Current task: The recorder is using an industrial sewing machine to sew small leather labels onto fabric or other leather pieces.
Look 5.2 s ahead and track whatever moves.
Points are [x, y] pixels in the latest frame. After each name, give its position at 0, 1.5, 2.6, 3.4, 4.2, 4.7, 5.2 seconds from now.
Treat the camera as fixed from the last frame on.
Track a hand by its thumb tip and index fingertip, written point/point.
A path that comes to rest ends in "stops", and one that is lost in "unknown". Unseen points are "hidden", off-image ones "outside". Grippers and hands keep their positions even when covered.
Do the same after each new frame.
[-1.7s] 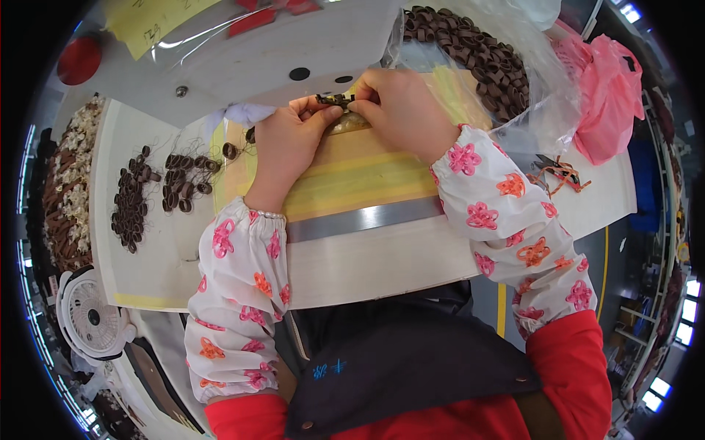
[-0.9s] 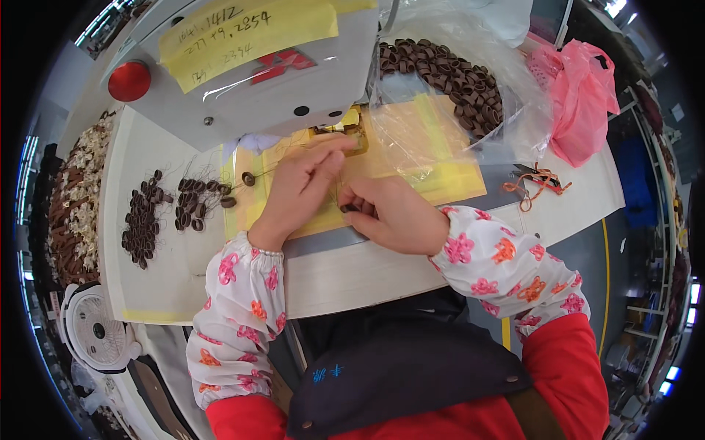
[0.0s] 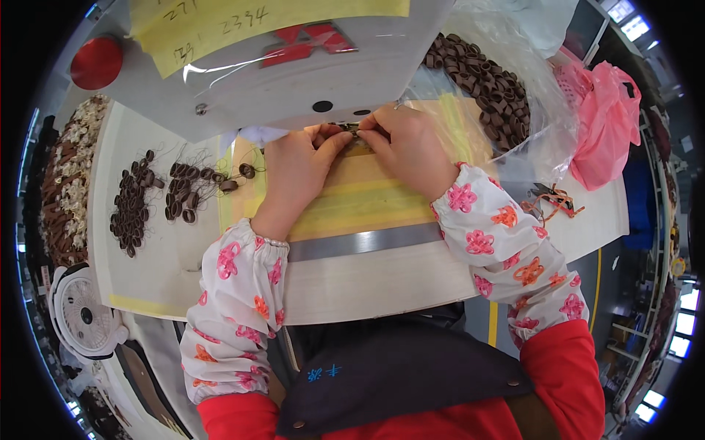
brown leather loop: [352, 131] [346, 130] [269, 162] [267, 149] stops
brown leather loop: hidden hidden [426, 82] [361, 156] [356, 140] [354, 131] [353, 128]
left hand: [345, 136]/[334, 136] [341, 133]/[331, 136] [340, 146]/[326, 127] [359, 168]/[356, 148] [352, 149]/[339, 140] [349, 132]/[339, 133] [345, 133]/[332, 134]
right hand: [367, 132]/[373, 128] [367, 128]/[375, 127] [435, 89]/[424, 72] [369, 156]/[364, 139] [367, 146]/[369, 138] [368, 131]/[371, 124] [365, 128]/[369, 123]

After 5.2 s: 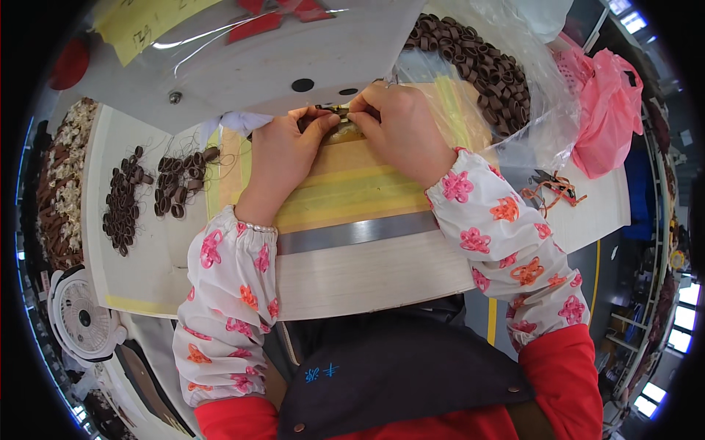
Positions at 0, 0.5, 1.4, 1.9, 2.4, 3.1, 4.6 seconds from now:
brown leather loop: [343, 113] [341, 113] [345, 119] [350, 202] [339, 133] [344, 117] [342, 115]
left hand: [335, 119]/[322, 121] [329, 119]/[315, 121] [323, 139]/[326, 131] [345, 143]/[351, 135] [332, 143]/[333, 129] [336, 119]/[327, 125] [334, 115]/[325, 120]
right hand: [356, 114]/[360, 108] [354, 113]/[361, 107] [351, 123]/[362, 113] [349, 214]/[351, 200] [350, 135]/[356, 133] [358, 113]/[363, 112] [355, 114]/[364, 110]

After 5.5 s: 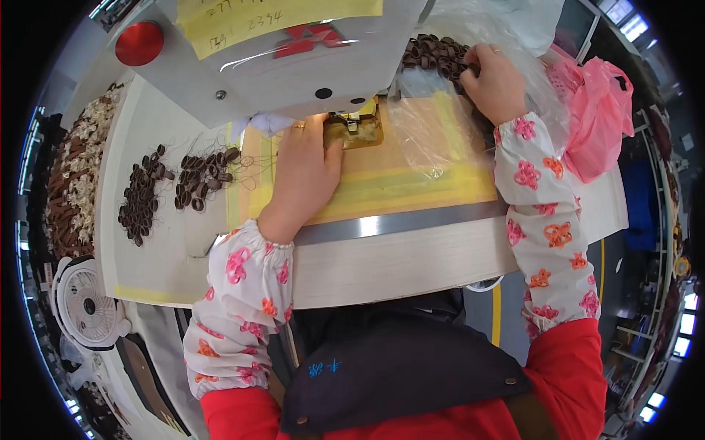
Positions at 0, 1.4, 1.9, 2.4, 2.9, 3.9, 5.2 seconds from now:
brown leather loop: [467, 68] [354, 137] [357, 124] [355, 121] [354, 122] [371, 173] [355, 122]
left hand: [335, 139]/[325, 121] [348, 144]/[343, 140] [350, 129]/[340, 130] [348, 129]/[331, 131] [345, 130]/[328, 132] [356, 155]/[358, 149] [349, 131]/[338, 138]
right hand: [466, 70]/[469, 62] [364, 144]/[366, 133] [368, 124]/[372, 124] [368, 124]/[376, 122] [367, 125]/[376, 122] [362, 182]/[365, 172] [369, 127]/[375, 124]

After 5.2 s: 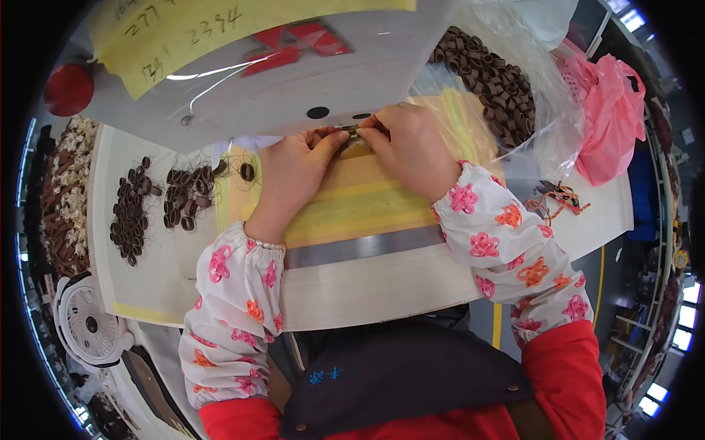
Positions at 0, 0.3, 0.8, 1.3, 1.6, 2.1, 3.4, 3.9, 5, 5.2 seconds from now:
brown leather loop: [352, 132] [353, 131] [352, 131] [345, 131] [353, 128] [260, 155] stops
brown leather loop: hidden hidden hidden hidden hidden hidden [363, 148] [333, 165] [354, 131] [351, 129]
left hand: [345, 135]/[332, 142] [345, 133]/[331, 136] [346, 132]/[335, 135] [338, 134]/[327, 138] [343, 132]/[333, 135] [252, 170]/[239, 186] [348, 155]/[342, 151] [353, 168]/[348, 159] [349, 136]/[338, 133] [344, 133]/[336, 133]
right hand: [367, 130]/[374, 127] [368, 129]/[374, 126] [366, 131]/[373, 125] [360, 128]/[366, 123] [366, 127]/[372, 122] [448, 66]/[454, 58] [375, 161]/[362, 140] [364, 176]/[349, 154] [366, 128]/[371, 128] [364, 126]/[369, 125]

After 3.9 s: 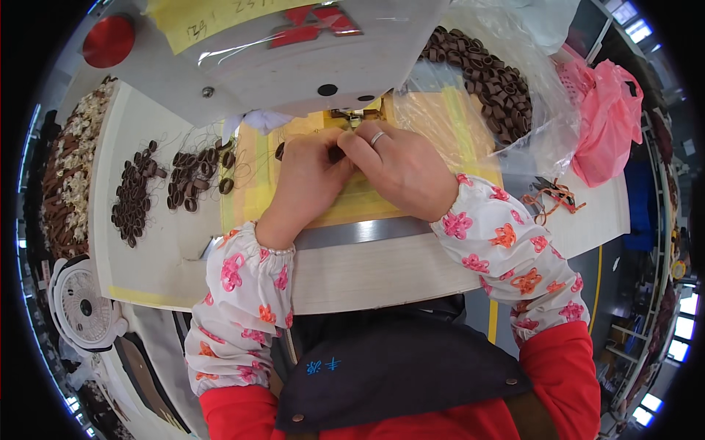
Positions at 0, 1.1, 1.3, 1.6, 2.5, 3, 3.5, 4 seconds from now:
brown leather loop: [337, 153] [359, 123] [356, 121] [355, 121] [354, 119] [359, 138] [367, 142] [357, 123]
left hand: [356, 157]/[352, 149] [353, 128]/[343, 125] [348, 124]/[341, 125] [348, 125]/[336, 126] [348, 125]/[333, 126] [349, 171]/[356, 164] [343, 148]/[346, 138] [347, 133]/[335, 134]
right hand: [366, 165]/[353, 142] [370, 120]/[375, 121] [368, 119]/[373, 118] [368, 119]/[373, 116] [366, 120]/[374, 119] [361, 144]/[371, 139] [368, 157]/[373, 151] [366, 127]/[372, 120]

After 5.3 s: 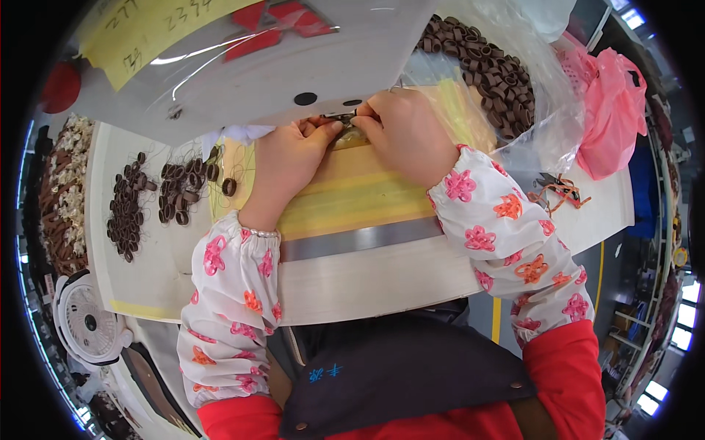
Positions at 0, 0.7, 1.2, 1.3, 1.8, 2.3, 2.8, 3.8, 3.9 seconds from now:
brown leather loop: [346, 121] [334, 137] [246, 177] [230, 186] stops
brown leather loop: hidden hidden [403, 31] [404, 29] [367, 133] [330, 149] [350, 129] [347, 120] [348, 120]
left hand: [335, 124]/[319, 141] [322, 148]/[304, 165] [299, 150]/[293, 128] [325, 142]/[315, 112] [341, 135]/[330, 130] [348, 152]/[344, 144] [346, 133]/[336, 131] [343, 122]/[329, 125] [343, 122]/[329, 126]
right hand: [359, 119]/[366, 117] [397, 70]/[402, 67] [404, 35]/[409, 24] [412, 35]/[414, 22] [374, 142]/[370, 119] [358, 159]/[349, 140] [363, 131]/[363, 119] [360, 119]/[367, 113] [360, 119]/[367, 113]

